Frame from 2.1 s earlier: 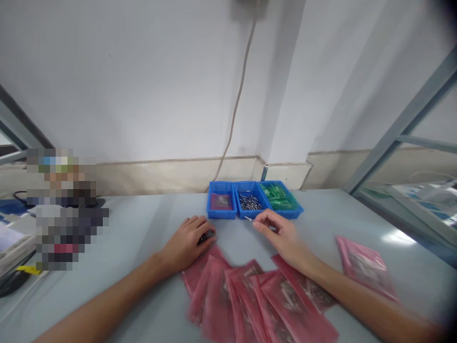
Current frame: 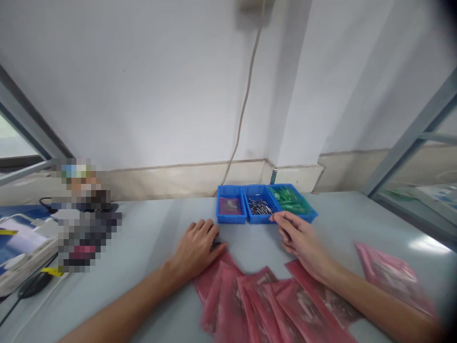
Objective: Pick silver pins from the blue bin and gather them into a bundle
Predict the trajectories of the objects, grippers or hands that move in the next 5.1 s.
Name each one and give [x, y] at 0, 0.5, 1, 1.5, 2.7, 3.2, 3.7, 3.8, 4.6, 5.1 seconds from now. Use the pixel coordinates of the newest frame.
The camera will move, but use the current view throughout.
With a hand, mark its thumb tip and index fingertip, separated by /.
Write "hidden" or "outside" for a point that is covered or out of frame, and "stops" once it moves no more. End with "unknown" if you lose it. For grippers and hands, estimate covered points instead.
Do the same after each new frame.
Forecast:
pile of loose silver pins: [215, 244] [212, 241] [215, 243] [208, 244] [217, 246] [223, 244] [232, 241] stops
left hand: [224, 244]/[216, 238] [222, 239]/[213, 237] [227, 255]/[220, 230] [194, 276]/[196, 236] [232, 258]/[232, 238] [231, 248]/[235, 244] [242, 244]/[245, 243] [243, 244]/[245, 242] [242, 246]/[241, 246] [240, 243]/[239, 240]
right hand: [273, 214]/[271, 221] [270, 218]/[265, 221] [267, 224]/[262, 228] [265, 224]/[260, 230] [260, 229]/[258, 236] [256, 239]/[259, 251] [256, 247]/[249, 254] [255, 249]/[246, 252] [254, 256]/[241, 251] [254, 252]/[243, 249]

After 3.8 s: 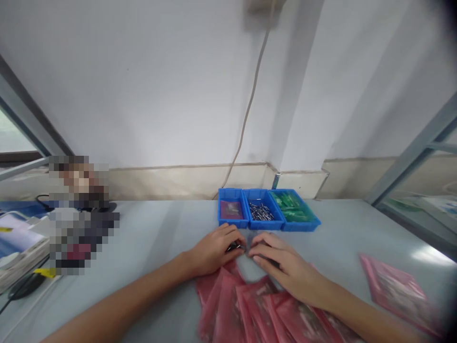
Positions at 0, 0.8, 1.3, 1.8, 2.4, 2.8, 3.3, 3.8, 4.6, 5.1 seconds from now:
left hand: [243, 250]/[245, 249] [242, 252]/[241, 252] [240, 249]/[239, 246] [240, 248]/[238, 247] [239, 248]/[237, 247] [239, 248]/[236, 248] [237, 248]/[235, 247] [236, 248]/[236, 248] [238, 248]/[240, 244] [238, 248]/[240, 247]
right hand: [255, 257]/[246, 259] [255, 264]/[241, 257] [255, 259]/[243, 256] [256, 260]/[243, 254] [257, 263]/[243, 258] [258, 267]/[242, 259] [259, 267]/[244, 259] [257, 261]/[246, 256] [261, 257]/[247, 254] [262, 254]/[248, 249]

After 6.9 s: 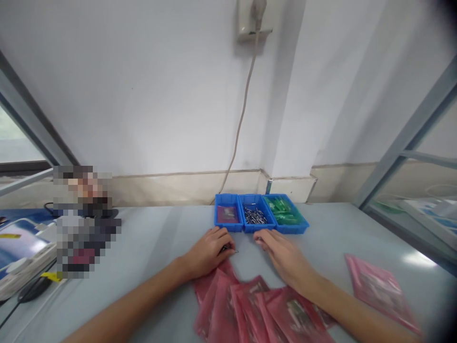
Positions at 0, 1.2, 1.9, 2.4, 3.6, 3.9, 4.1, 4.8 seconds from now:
small bundle of silver pins: [258, 239] [257, 236] [257, 236] [254, 243] [257, 237] [256, 237] [257, 240] [262, 231]
right hand: [262, 242]/[254, 243] [255, 237]/[258, 239] [258, 234]/[254, 241] [253, 243]/[256, 246] [257, 236]/[257, 246] [256, 237]/[255, 240] [252, 240]/[259, 242] [264, 225]/[259, 232]

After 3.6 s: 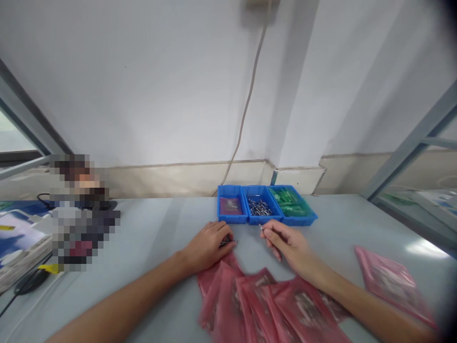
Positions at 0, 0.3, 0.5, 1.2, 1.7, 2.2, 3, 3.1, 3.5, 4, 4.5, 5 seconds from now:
small bundle of silver pins: [264, 230] [263, 229] [264, 233] [269, 223] [257, 233] [244, 243] [249, 245] [249, 246] [253, 247] [262, 242] [261, 231] [266, 225]
left hand: [235, 244]/[231, 241] [234, 243]/[231, 242] [235, 244]/[232, 242] [235, 244]/[234, 244] [233, 242]/[233, 242] [236, 244]/[240, 245] [235, 244]/[236, 244] stops
right hand: [264, 228]/[263, 239] [263, 229]/[261, 232] [259, 232]/[266, 235] [271, 217]/[266, 224] [253, 257]/[242, 253] [252, 260]/[240, 250] [255, 257]/[241, 247] [254, 255]/[241, 245] [256, 250]/[254, 253] [260, 243]/[258, 247] [263, 231]/[257, 227] [265, 224]/[266, 228]

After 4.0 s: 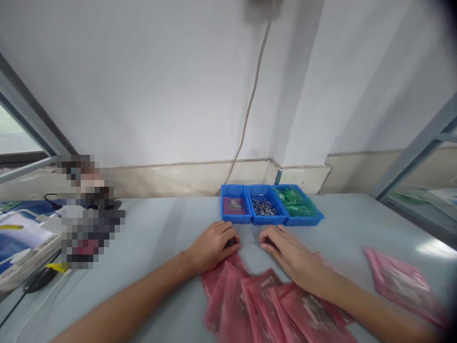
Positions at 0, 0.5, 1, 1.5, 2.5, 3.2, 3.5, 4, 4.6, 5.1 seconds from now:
small bundle of silver pins: [267, 242] [266, 231] [271, 225] [270, 224] [270, 226] [269, 226] [269, 226] [271, 225] [271, 234] [271, 231]
right hand: [265, 243]/[263, 247] [268, 231]/[262, 227] [271, 224]/[271, 228] [272, 223]/[268, 227] [270, 225]/[270, 230] [270, 226]/[269, 232] [269, 227]/[269, 231] [271, 225]/[272, 231] [267, 233]/[277, 239] [268, 231]/[272, 236]

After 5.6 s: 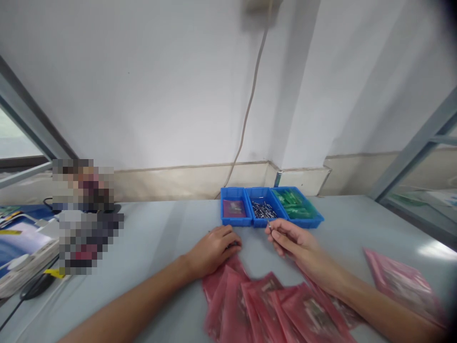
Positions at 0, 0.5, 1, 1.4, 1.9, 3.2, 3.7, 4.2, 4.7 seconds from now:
pile of loose silver pins: [232, 246] [232, 246] [232, 246] [232, 246] [232, 246] [227, 251] [223, 251] [228, 245] [228, 246]
small bundle of silver pins: [272, 230] [269, 231] [273, 226] [271, 226] [268, 227] hidden hidden hidden [246, 246]
left hand: [240, 248]/[240, 247] [241, 249]/[241, 248] [241, 249]/[240, 248] [241, 249]/[240, 248] [241, 250]/[240, 248] [238, 262]/[228, 244] [234, 267]/[224, 242] [234, 248]/[229, 242] [238, 249]/[237, 244]
right hand: [272, 228]/[267, 231] [269, 233]/[272, 235] [275, 224]/[269, 231] [272, 227]/[269, 230] [269, 229]/[271, 237] [270, 228]/[264, 231] [266, 233]/[260, 235] [259, 249]/[253, 255] [256, 259]/[244, 255]

